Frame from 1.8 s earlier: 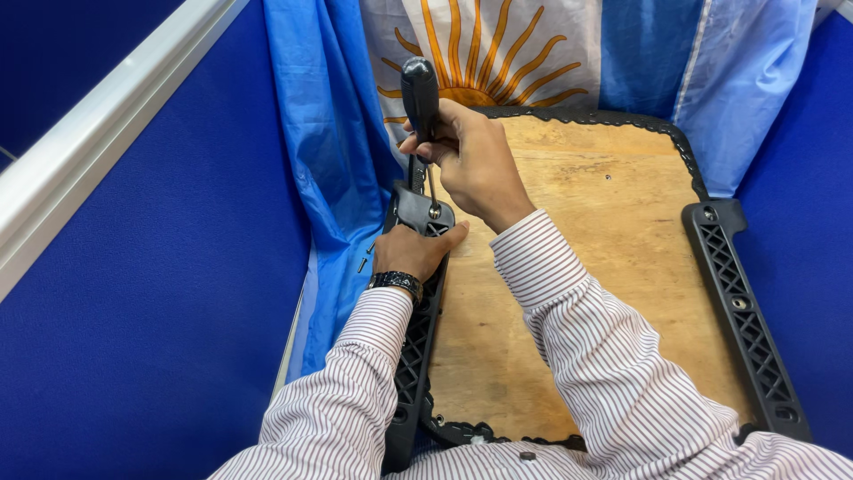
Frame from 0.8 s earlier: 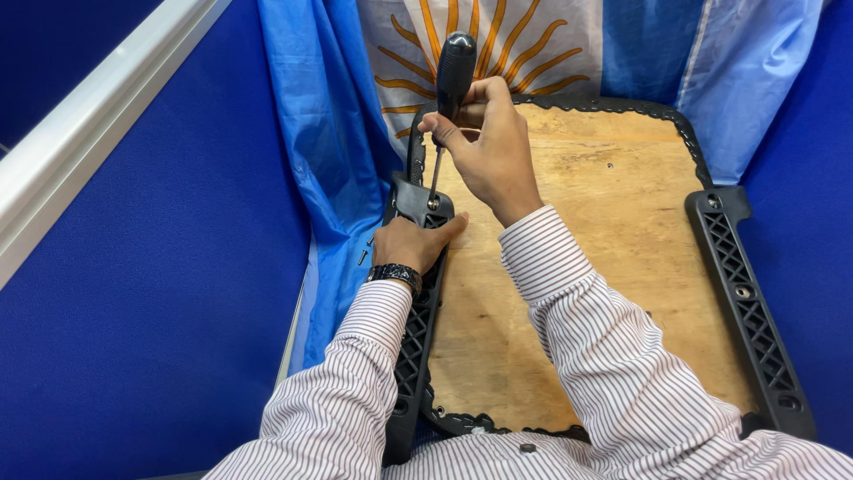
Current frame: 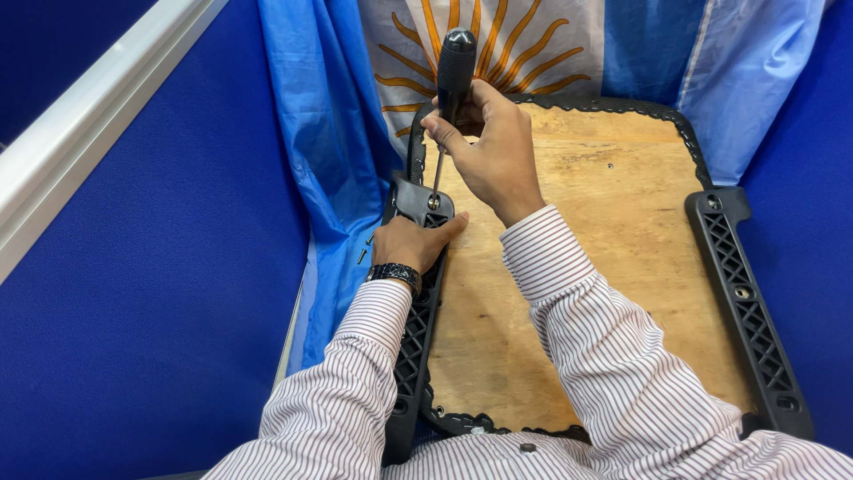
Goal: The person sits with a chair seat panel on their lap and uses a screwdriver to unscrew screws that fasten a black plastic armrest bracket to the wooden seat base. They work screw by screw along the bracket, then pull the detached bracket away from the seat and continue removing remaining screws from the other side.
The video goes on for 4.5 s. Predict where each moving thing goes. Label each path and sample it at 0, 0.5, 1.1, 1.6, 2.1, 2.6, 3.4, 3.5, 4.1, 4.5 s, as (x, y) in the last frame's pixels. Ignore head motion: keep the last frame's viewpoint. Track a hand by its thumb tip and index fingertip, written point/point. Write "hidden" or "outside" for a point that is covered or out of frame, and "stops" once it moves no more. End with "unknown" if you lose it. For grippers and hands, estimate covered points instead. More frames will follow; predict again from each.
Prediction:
black-handled screwdriver: (448, 104) (450, 198) (442, 203) (446, 195) (449, 194) (445, 204) (446, 204) (443, 198) (449, 207) (468, 175)
left hand: (470, 221)/(418, 240) (459, 228)/(423, 235) (459, 225)/(421, 229) (458, 225)/(413, 236) (461, 223)/(417, 237) (457, 226)/(418, 224) (448, 229)/(418, 226) (450, 227)/(417, 232) (458, 233)/(428, 220) (469, 224)/(418, 238)
right hand: (425, 121)/(440, 103) (425, 214)/(439, 189) (454, 212)/(440, 196) (449, 210)/(443, 191) (453, 208)/(443, 186) (451, 213)/(441, 191) (450, 216)/(441, 194) (446, 212)/(441, 192) (450, 204)/(430, 185) (442, 197)/(454, 185)

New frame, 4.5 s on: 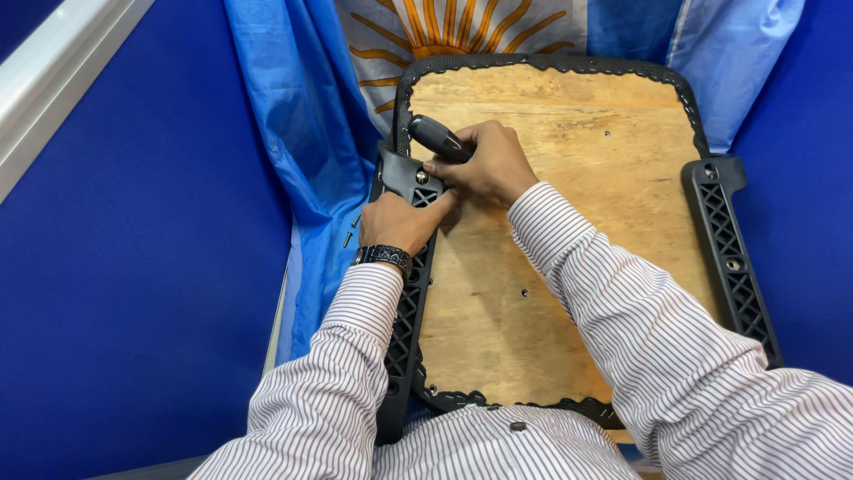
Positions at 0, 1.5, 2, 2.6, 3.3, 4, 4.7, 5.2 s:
black-handled screwdriver: (456, 148) (440, 164) (439, 178) (431, 183) (432, 173) (428, 178) (427, 153) (421, 170)
left hand: (458, 200)/(406, 216) (451, 206)/(411, 202) (450, 211)/(418, 194) (452, 210)/(415, 200) (449, 209)/(409, 203) (445, 206)/(413, 197) (453, 205)/(404, 219) (449, 210)/(412, 212)
right hand: (430, 172)/(442, 160) (420, 183)/(428, 157) (449, 182)/(430, 167) (441, 180)/(431, 170) (437, 187)/(434, 170) (441, 184)/(427, 164) (420, 183)/(423, 165) (422, 188)/(419, 157)

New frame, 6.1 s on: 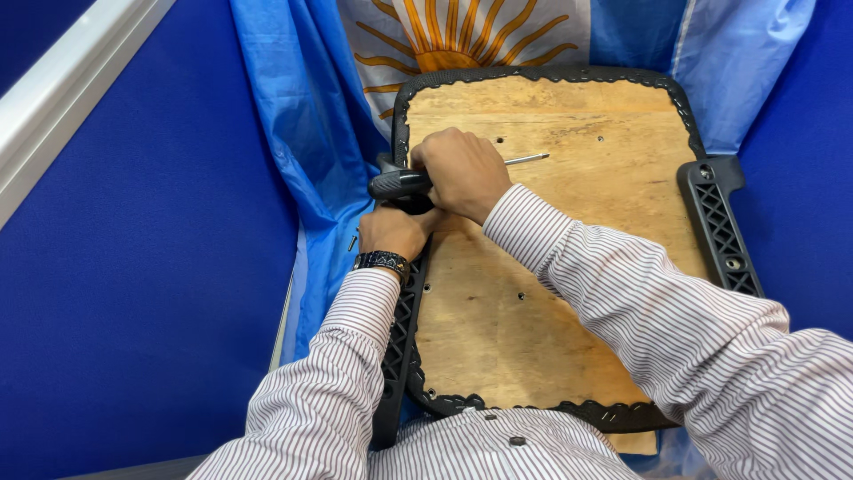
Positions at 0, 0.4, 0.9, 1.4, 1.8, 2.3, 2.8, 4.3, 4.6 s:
right hand: (440, 188)/(423, 173) (441, 183)/(424, 171) (439, 188)/(425, 170) (429, 190)/(418, 169) (432, 192)/(419, 177) (414, 189)/(412, 172) (427, 196)/(404, 171) (409, 191)/(419, 167) (406, 194)/(420, 157)

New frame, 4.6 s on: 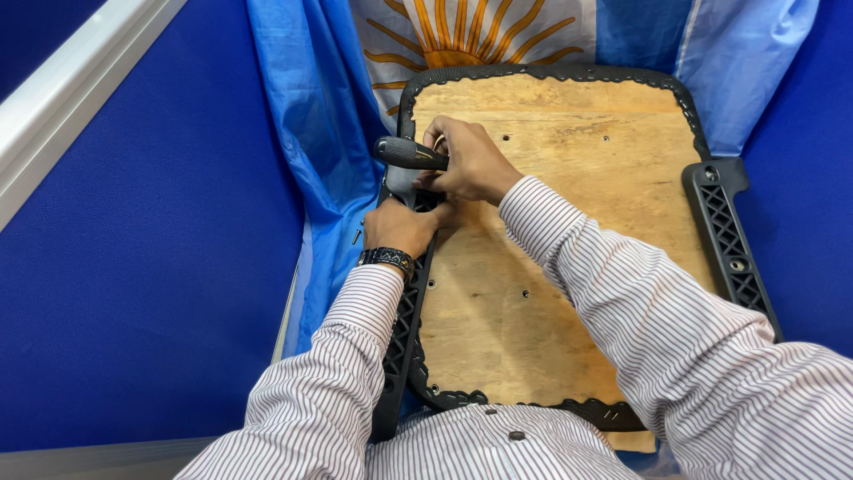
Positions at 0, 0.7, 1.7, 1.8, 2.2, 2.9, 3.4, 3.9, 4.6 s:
black-handled screwdriver: (433, 159) (435, 172) (444, 163) (446, 160) (442, 166) (435, 175) (443, 183) (443, 140) (466, 162)
left hand: (454, 211)/(408, 215) (451, 211)/(406, 220) (449, 211)/(406, 218) (451, 211)/(407, 217) (450, 214)/(405, 212) (451, 213)/(414, 214) (455, 207)/(426, 203) (452, 231)/(394, 221) (441, 250)/(408, 241)
right hand: (415, 188)/(431, 151) (430, 187)/(440, 172) (424, 187)/(441, 168) (424, 183)/(438, 166) (428, 188)/(435, 170) (446, 185)/(432, 169) (447, 188)/(423, 175) (411, 154)/(426, 160) (440, 168)/(442, 178)

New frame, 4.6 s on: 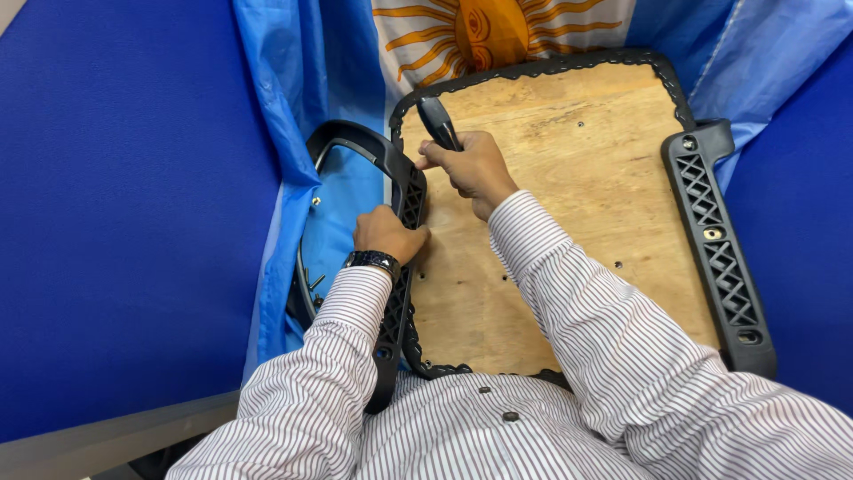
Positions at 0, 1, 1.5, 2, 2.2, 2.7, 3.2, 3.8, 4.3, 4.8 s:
black-handled screwdriver: (450, 141) (553, 208) (610, 183) (746, 101) (762, 79) (772, 44) (742, 33) (728, 40) (717, 38) (706, 25)
black plastic armrest with lattice bracket: (396, 267) (319, 212) (355, 179) (467, 132) stops
left hand: (427, 232)/(393, 223) (297, 159)/(258, 120) (322, 171)/(327, 148) (591, 199)/(588, 179) (680, 170)/(677, 149) (669, 138)/(662, 128) (657, 124)/(658, 112) (645, 124)/(656, 106) stops
right hand: (423, 148)/(426, 158) (527, 190)/(528, 208) (606, 160)/(602, 169) (730, 86)/(757, 85) (713, 77)/(766, 63) (721, 40)/(775, 1) (714, 6)/outside (710, 12)/(719, 17) (696, 10)/outside outside/(686, 0)

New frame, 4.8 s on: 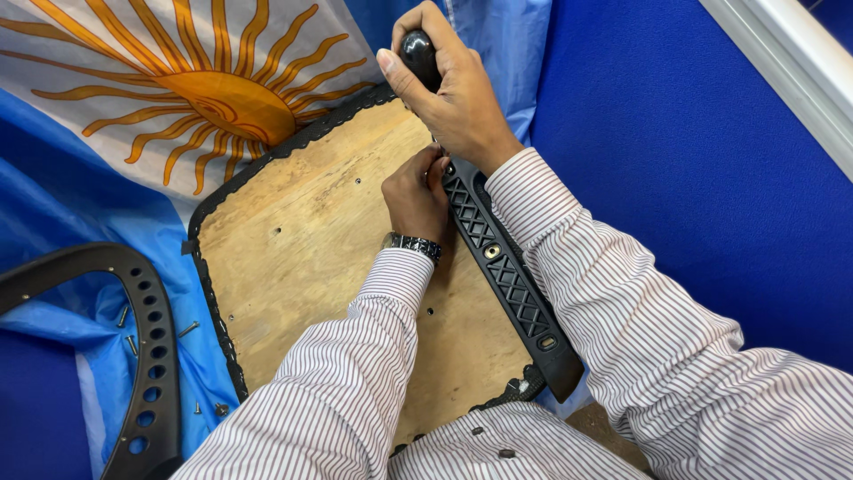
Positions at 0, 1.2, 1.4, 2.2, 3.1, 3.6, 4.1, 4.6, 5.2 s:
black-handled screwdriver: (425, 73) (415, 72) (420, 70) (413, 77) (430, 66) (403, 84) (415, 86) (417, 85) (395, 79)
right hand: (381, 58)/(397, 55) (368, 52)/(393, 77) (373, 47)/(403, 77) (364, 62)/(400, 80) (382, 44)/(412, 78) (355, 86)/(387, 97) (366, 78)/(395, 97) (365, 71)/(397, 93) (345, 74)/(369, 82)

